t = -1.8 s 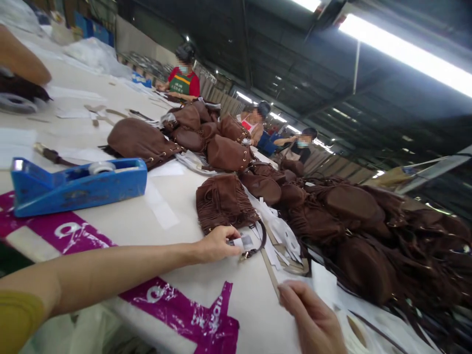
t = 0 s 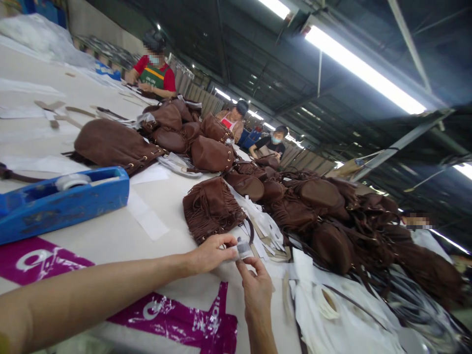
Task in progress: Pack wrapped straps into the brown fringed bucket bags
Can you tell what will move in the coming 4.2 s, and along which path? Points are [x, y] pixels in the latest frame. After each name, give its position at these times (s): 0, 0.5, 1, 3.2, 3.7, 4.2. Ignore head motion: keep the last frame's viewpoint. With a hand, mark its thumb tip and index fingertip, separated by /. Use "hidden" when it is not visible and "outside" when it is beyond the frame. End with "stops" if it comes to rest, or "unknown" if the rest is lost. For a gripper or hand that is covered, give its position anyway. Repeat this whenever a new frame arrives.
coiled plastic-wrapped strap: [243, 251] [245, 263] [242, 263] [156, 265] stops
brown strap with gold buckle: [251, 232] [251, 232] [251, 232] [251, 232] [257, 247] [252, 257]
translucent plastic sleeve: hidden hidden hidden hidden [313, 302] [307, 315]
left hand: [237, 256]/[238, 256] [235, 272]/[241, 262] [237, 278]/[238, 257] [191, 254]/[194, 264] [250, 260]/[250, 262] [253, 265]/[251, 264]
right hand: [238, 259]/[241, 265] [239, 269]/[239, 268] [244, 272]/[241, 282] [267, 278]/[262, 286] [328, 301]/[317, 304] [317, 328]/[314, 327]

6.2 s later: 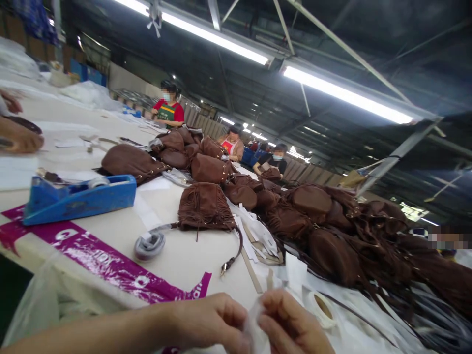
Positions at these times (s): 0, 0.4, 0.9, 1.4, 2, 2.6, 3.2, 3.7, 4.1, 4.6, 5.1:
brown fringed bucket bag: [206, 206] [206, 206] [200, 209] [202, 214] [203, 218] stops
brown strap with gold buckle: [237, 251] [233, 252] [221, 263] [204, 273] [187, 281] [190, 284] [190, 284] [192, 285] [184, 291] [179, 316] [193, 328]
translucent plastic sleeve: [256, 329] [190, 297] [186, 292] [151, 321] [146, 327] [137, 339] [147, 334] [143, 343] [143, 348] outside outside
left hand: outside/[253, 350] [207, 269]/[201, 277] [189, 291]/[188, 292] [149, 322]/[149, 320] [164, 305]/[165, 322] [148, 330]/[144, 336] [155, 328]/[158, 335] [159, 326]/[165, 335] [169, 308]/[172, 334] [179, 315]/[185, 344] [195, 327]/[201, 345]
right hand: [258, 314]/[255, 312] [226, 250]/[230, 253] [221, 262]/[219, 260] [195, 281]/[199, 275] [168, 290]/[181, 285] [181, 297]/[191, 282] [178, 302]/[186, 288] [173, 303]/[181, 292] [179, 297]/[174, 301] [194, 298]/[173, 311] [197, 307]/[194, 322]

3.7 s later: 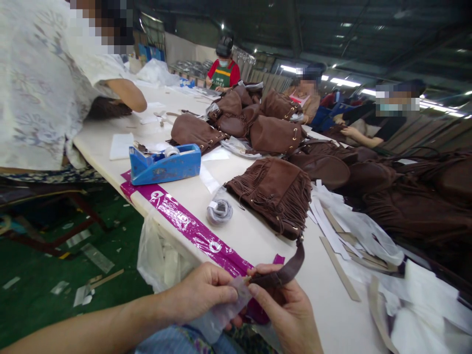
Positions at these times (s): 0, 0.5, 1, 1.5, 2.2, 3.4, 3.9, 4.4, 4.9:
brown strap with gold buckle: [277, 278] [265, 280] [267, 314] [289, 339] outside outside outside [349, 326] [335, 303]
translucent plastic sleeve: [225, 310] [227, 320] [236, 346] outside outside outside outside outside [342, 324]
left hand: [238, 302]/[244, 310] [250, 294]/[254, 317] [266, 311]/[270, 335] [289, 333]/[290, 344] outside/[333, 343] outside/[335, 346] [336, 330]/[332, 328] [309, 290]/[310, 289] [303, 281]/[305, 277]
right hand: [252, 286]/[257, 274] [258, 281]/[249, 278] [280, 293]/[251, 291] [287, 307]/[277, 314] outside outside/[339, 339] outside/[340, 346] [368, 342]/[341, 344] [335, 295]/[320, 297]

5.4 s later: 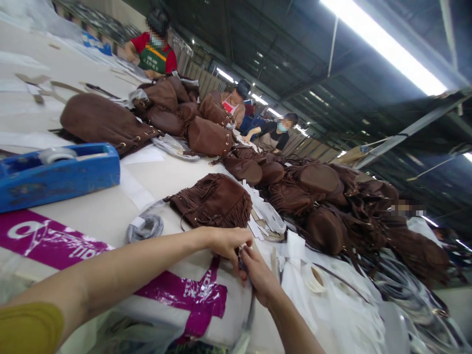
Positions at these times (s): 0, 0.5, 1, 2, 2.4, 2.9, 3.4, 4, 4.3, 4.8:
brown fringed bucket bag: [214, 203] [205, 205] [213, 203] [213, 203] [215, 195] [204, 193] [207, 192] [190, 177] [188, 175] [183, 175]
brown strap with gold buckle: [243, 263] [224, 279] [184, 287] [238, 278] [271, 251] [237, 223] [227, 229] [212, 183] [210, 186] [209, 188]
translucent plastic sleeve: [249, 300] [221, 293] [184, 289] [239, 273] [270, 248] [237, 223] [227, 229] [212, 183] [210, 186] [209, 188]
left hand: [238, 260]/[250, 251] [219, 313]/[211, 311] [189, 291]/[185, 284] [234, 233]/[236, 255] [246, 242]/[242, 251] [232, 235]/[234, 242] [233, 226]/[230, 241] [214, 184]/[209, 194] [211, 185]/[208, 196] [209, 187]/[209, 195]
right hand: [237, 245]/[238, 253] [224, 234]/[223, 242] [214, 247]/[220, 248] [242, 289]/[225, 289] [277, 267]/[264, 248] [236, 228]/[231, 211] [227, 235]/[219, 216] [253, 227]/[246, 225] [238, 207]/[237, 210] [242, 212]/[235, 215]

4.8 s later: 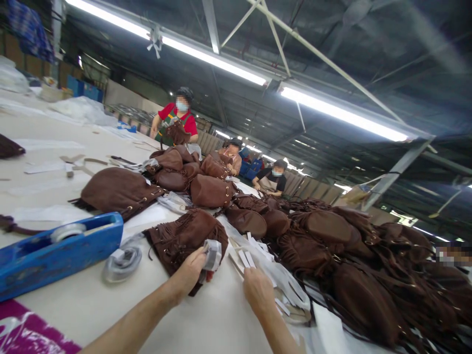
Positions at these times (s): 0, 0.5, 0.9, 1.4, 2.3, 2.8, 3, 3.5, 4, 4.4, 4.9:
brown fringed bucket bag: [186, 239] [191, 246] [205, 251] stops
brown strap with gold buckle: [212, 255] [224, 278] [231, 295] [234, 308] [225, 294] [219, 276] [228, 285] [217, 272] [221, 272] [220, 276] [223, 279]
translucent plastic sleeve: [212, 255] [224, 278] [231, 295] [234, 308] [225, 294] [219, 276] [228, 285] [217, 272] [221, 272] [220, 276] [223, 279]
tan paper strip: [239, 264] [234, 296] [234, 270] [244, 286] [241, 289] [235, 286] [241, 276] [231, 282] [228, 302] [229, 296] [231, 308]
left hand: [212, 253]/[212, 262] [224, 273]/[226, 283] [232, 289]/[229, 301] [238, 298]/[230, 311] [230, 291]/[231, 311] [224, 272]/[227, 291] [232, 273]/[237, 290] [221, 265]/[227, 275] [222, 267]/[229, 283] [222, 271]/[227, 285] [226, 273]/[231, 288]
right hand: [252, 280]/[245, 283] [236, 293]/[233, 302] [243, 273]/[235, 261] [256, 283]/[242, 272] [244, 279]/[233, 272] [245, 271]/[237, 269] [244, 270]/[242, 263] [242, 283]/[231, 281] [241, 277]/[236, 268] [233, 281]/[228, 286] [240, 273]/[237, 283]

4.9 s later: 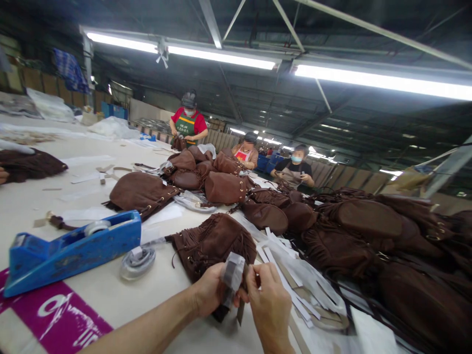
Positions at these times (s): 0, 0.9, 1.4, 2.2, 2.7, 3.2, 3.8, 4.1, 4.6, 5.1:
brown strap with gold buckle: [233, 273] [231, 272] [233, 275] outside outside outside outside outside outside outside
translucent plastic sleeve: [233, 273] [231, 272] [233, 275] outside outside outside outside outside outside outside
tan paper strip: [242, 303] [243, 303] [242, 296] outside outside outside outside outside outside outside
left hand: [236, 268]/[242, 283] [233, 265]/[243, 284] [235, 271]/[241, 285] [249, 347]/outside outside outside outside outside outside outside
right hand: [251, 268]/[250, 278] [245, 275]/[239, 273] [244, 279]/[240, 283] outside outside outside outside outside outside outside

